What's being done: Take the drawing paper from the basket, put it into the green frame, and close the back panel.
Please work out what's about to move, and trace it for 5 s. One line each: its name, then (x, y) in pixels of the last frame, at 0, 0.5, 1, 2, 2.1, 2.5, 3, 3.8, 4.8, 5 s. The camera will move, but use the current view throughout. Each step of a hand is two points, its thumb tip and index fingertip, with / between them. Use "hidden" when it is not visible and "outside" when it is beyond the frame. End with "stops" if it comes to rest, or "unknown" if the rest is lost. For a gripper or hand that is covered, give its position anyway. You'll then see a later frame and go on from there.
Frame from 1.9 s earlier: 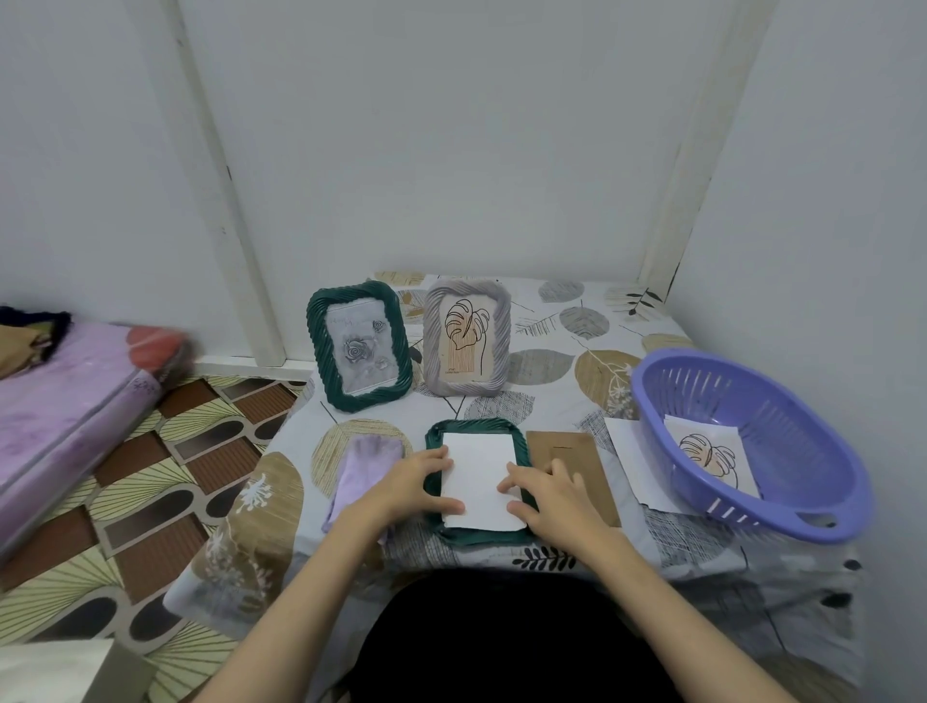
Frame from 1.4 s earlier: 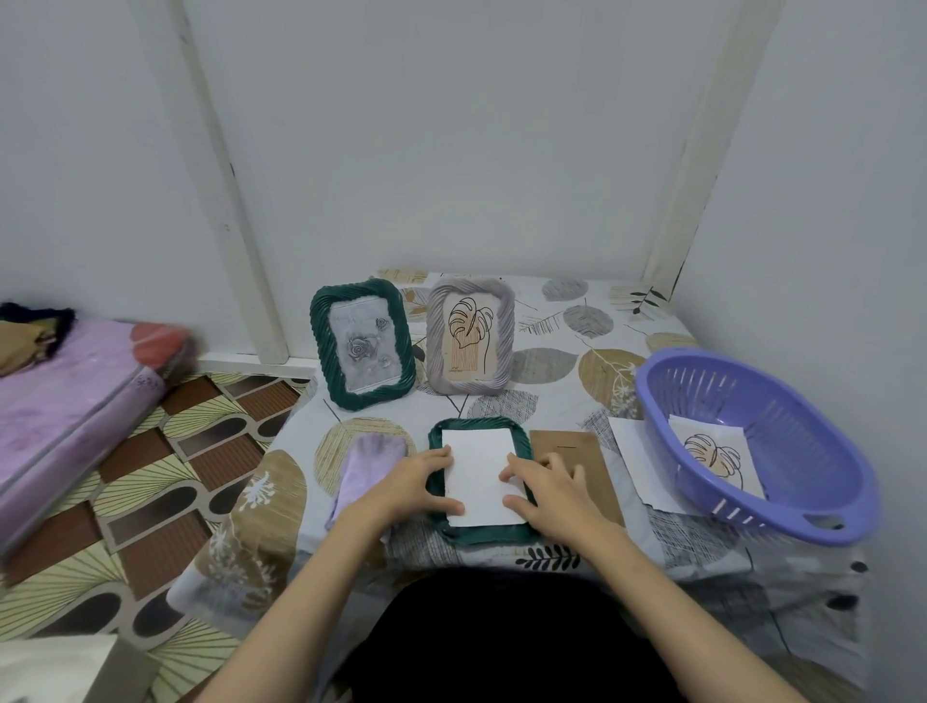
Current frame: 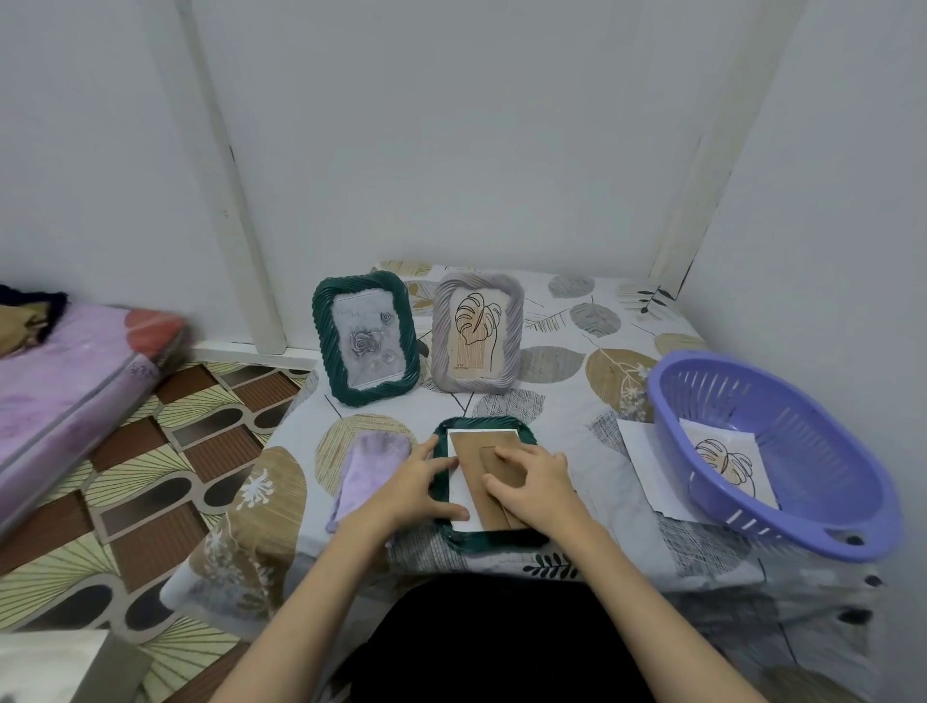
left hand: (470, 513)/(457, 450) (466, 512)/(454, 451) (468, 512)/(455, 448) (502, 519)/(484, 452) (502, 519)/(483, 451) (500, 519)/(483, 453) (500, 519)/(483, 453) (502, 519)/(482, 453) (496, 516)/(483, 455) (478, 539)/(476, 473)
right hand: (485, 474)/(495, 442) (476, 472)/(493, 442) (507, 471)/(494, 445) (536, 535)/(531, 501) (539, 537)/(533, 506) (544, 542)/(542, 532) (554, 499)/(543, 479) (539, 562)/(541, 518) (516, 516)/(516, 491) (516, 519)/(517, 494)

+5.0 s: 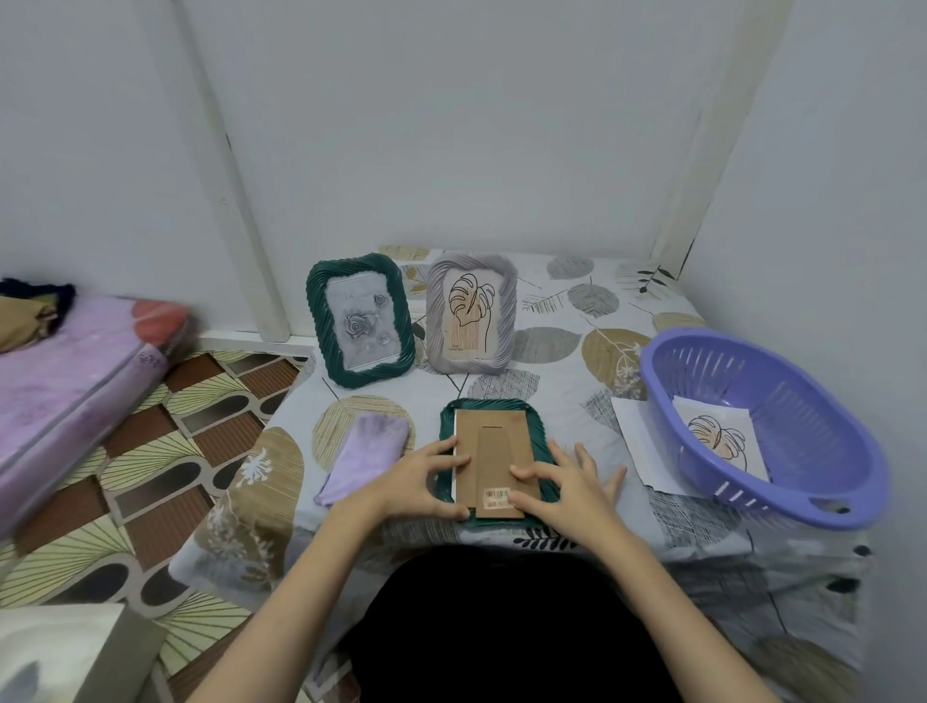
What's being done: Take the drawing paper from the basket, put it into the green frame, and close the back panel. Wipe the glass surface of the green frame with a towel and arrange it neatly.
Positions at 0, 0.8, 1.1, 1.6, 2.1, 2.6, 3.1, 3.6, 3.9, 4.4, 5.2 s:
green picture frame: (497, 462) (497, 462) (497, 462) (497, 462) (497, 462) (497, 462) (497, 462) (493, 462) (500, 463) (528, 402) (502, 463)
left hand: (469, 513)/(468, 450) (471, 470)/(468, 446) (467, 411)/(444, 388) (470, 420)/(456, 401) (470, 420)/(459, 397) (471, 419)/(460, 406) (471, 419)/(457, 410) (480, 500)/(452, 426) (453, 424)/(448, 417) (456, 374)/(483, 376) (475, 451)/(455, 409)
right hand: (506, 493)/(508, 470) (509, 487)/(510, 461) (526, 419)/(534, 398) (515, 419)/(520, 398) (515, 419)/(519, 405) (516, 419)/(522, 408) (517, 419)/(521, 406) (528, 479)/(527, 453) (512, 474)/(520, 437) (538, 428)/(515, 376) (539, 467)/(558, 435)

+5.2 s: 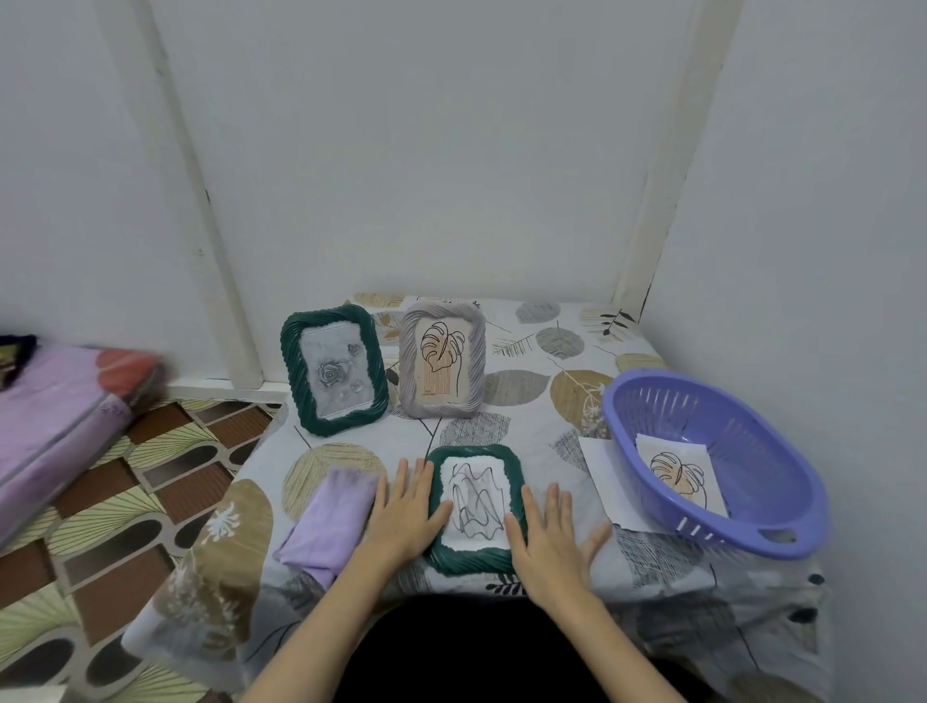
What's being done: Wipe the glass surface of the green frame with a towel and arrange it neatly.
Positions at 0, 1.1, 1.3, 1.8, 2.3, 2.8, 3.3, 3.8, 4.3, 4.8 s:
lilac towel: (327, 523) (474, 481) (510, 444) (498, 482) (495, 482) (491, 482) (485, 477) (503, 483) (502, 485) (496, 503)
left hand: (448, 496)/(428, 454) (455, 451)/(461, 428) (418, 442)/(428, 428) (463, 555)/(439, 457) (467, 551)/(437, 459) (465, 548)/(434, 466) (466, 547)/(433, 465) (468, 551)/(433, 464) (465, 579)/(434, 465) (460, 574)/(435, 466)
right hand: (510, 510)/(528, 477) (480, 465)/(478, 464) (507, 455)/(507, 436) (479, 481)/(484, 480) (477, 496)/(475, 479) (468, 481)/(466, 472) (464, 479)/(461, 451) (485, 482)/(486, 467) (480, 487)/(483, 470) (478, 503)/(473, 479)

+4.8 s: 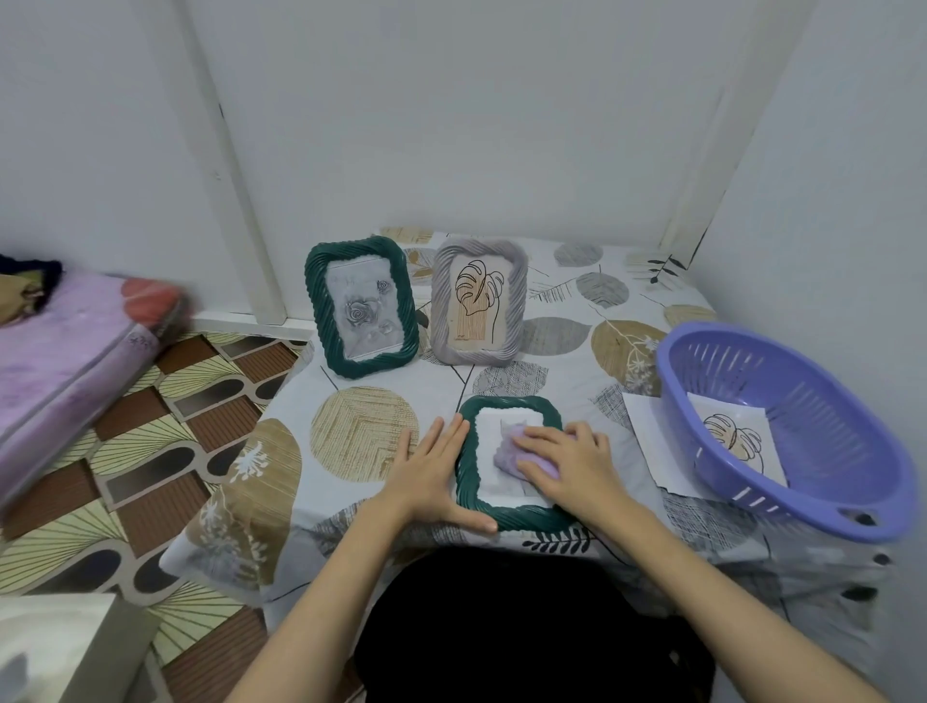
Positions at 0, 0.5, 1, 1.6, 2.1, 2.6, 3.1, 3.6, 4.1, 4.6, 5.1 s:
green picture frame: (516, 462) (516, 462) (516, 462) (516, 462) (516, 462) (516, 462) (516, 462) (516, 462) (516, 462) (516, 462) (526, 443)
lilac towel: (532, 457) (531, 454) (523, 448) (529, 472) (525, 428) (547, 432) (500, 486) (573, 518) (492, 457) (377, 450) (353, 451)
left hand: (497, 531)/(469, 416) (498, 534)/(469, 416) (498, 534)/(469, 416) (499, 534)/(470, 416) (498, 530)/(469, 416) (500, 533)/(470, 417) (503, 538)/(468, 416) (511, 531)/(463, 418) (485, 472)/(496, 423) (407, 436)/(388, 401) (495, 437)/(483, 387)
right hand: (517, 458)/(510, 432) (517, 462)/(511, 440) (507, 453)/(510, 424) (509, 473)/(507, 454) (505, 423)/(504, 409) (534, 428)/(529, 419) (485, 489)/(477, 467) (581, 508)/(568, 446) (515, 468)/(516, 410) (555, 471)/(570, 437) (565, 464)/(578, 429)

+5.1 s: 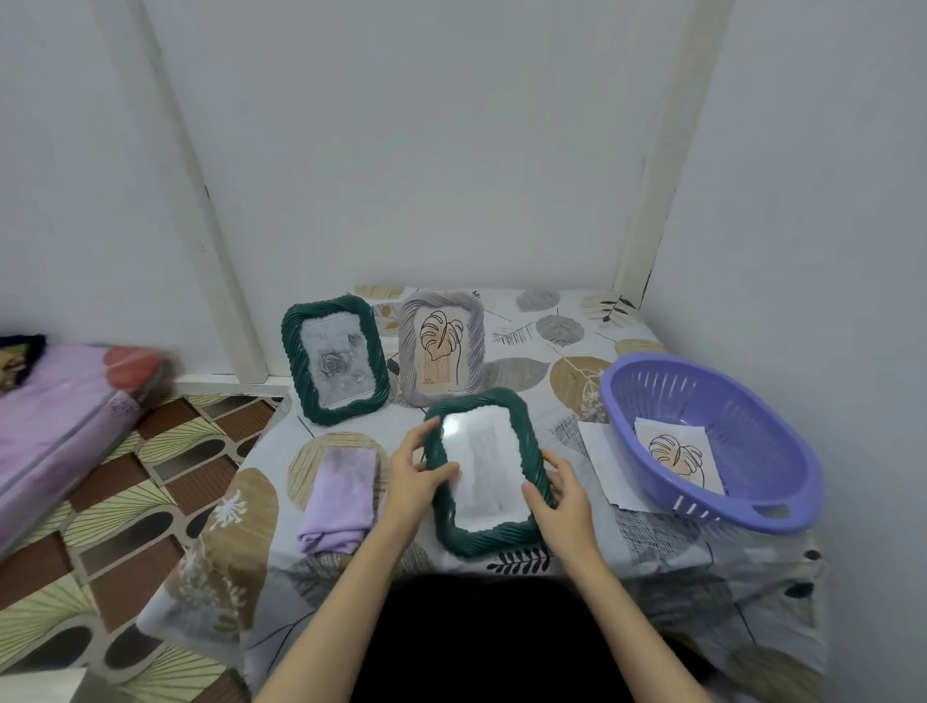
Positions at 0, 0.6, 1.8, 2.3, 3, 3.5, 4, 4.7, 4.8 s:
green picture frame: (485, 471) (497, 462) (549, 356) stops
stack of cat drawing papers: (620, 468) (620, 468) (620, 468) (620, 468) (620, 468) (617, 454) (582, 419) (582, 361) (607, 353)
purple plastic basket: (711, 442) (711, 442) (711, 442) (711, 442) (711, 442) (705, 440) (721, 425) (706, 433) (706, 433)
left hand: (456, 467)/(443, 423) (465, 453)/(465, 389) (512, 353)/(528, 298) (502, 359)/(517, 300) (606, 470)/(585, 437) (639, 484)/(613, 438) (566, 450)/(564, 382) (570, 395)/(560, 342) (601, 403)/(603, 356)
right hand: (521, 488)/(531, 455) (513, 452)/(537, 386) (580, 349)/(579, 304) (575, 346)/(568, 304) (738, 440)/(737, 413) (802, 481)/(777, 432) (808, 473)/(798, 421) (629, 380)/(641, 345) (623, 360)/(632, 334)

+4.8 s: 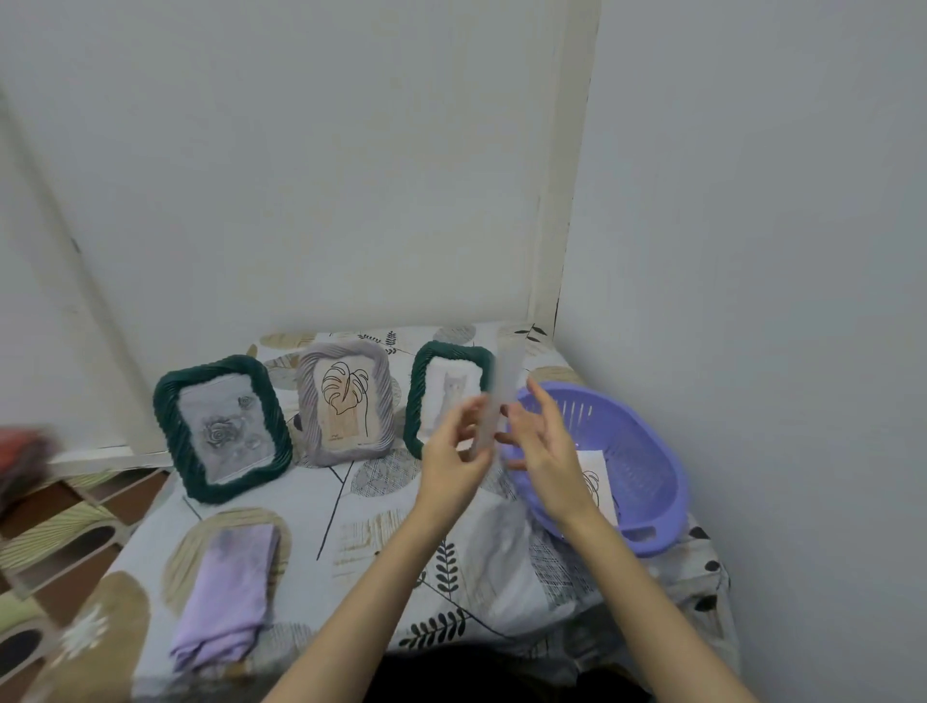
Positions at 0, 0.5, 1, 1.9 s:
stack of cat drawing papers: (495, 399) (566, 427) (578, 483) (584, 488)
left hand: (495, 450)/(493, 401) (558, 449)/(542, 404) (567, 480)/(553, 469) (510, 485)/(491, 463)
right hand: (502, 409)/(516, 377) (588, 436)/(584, 409) (612, 481)/(606, 467) (659, 466)/(665, 445)

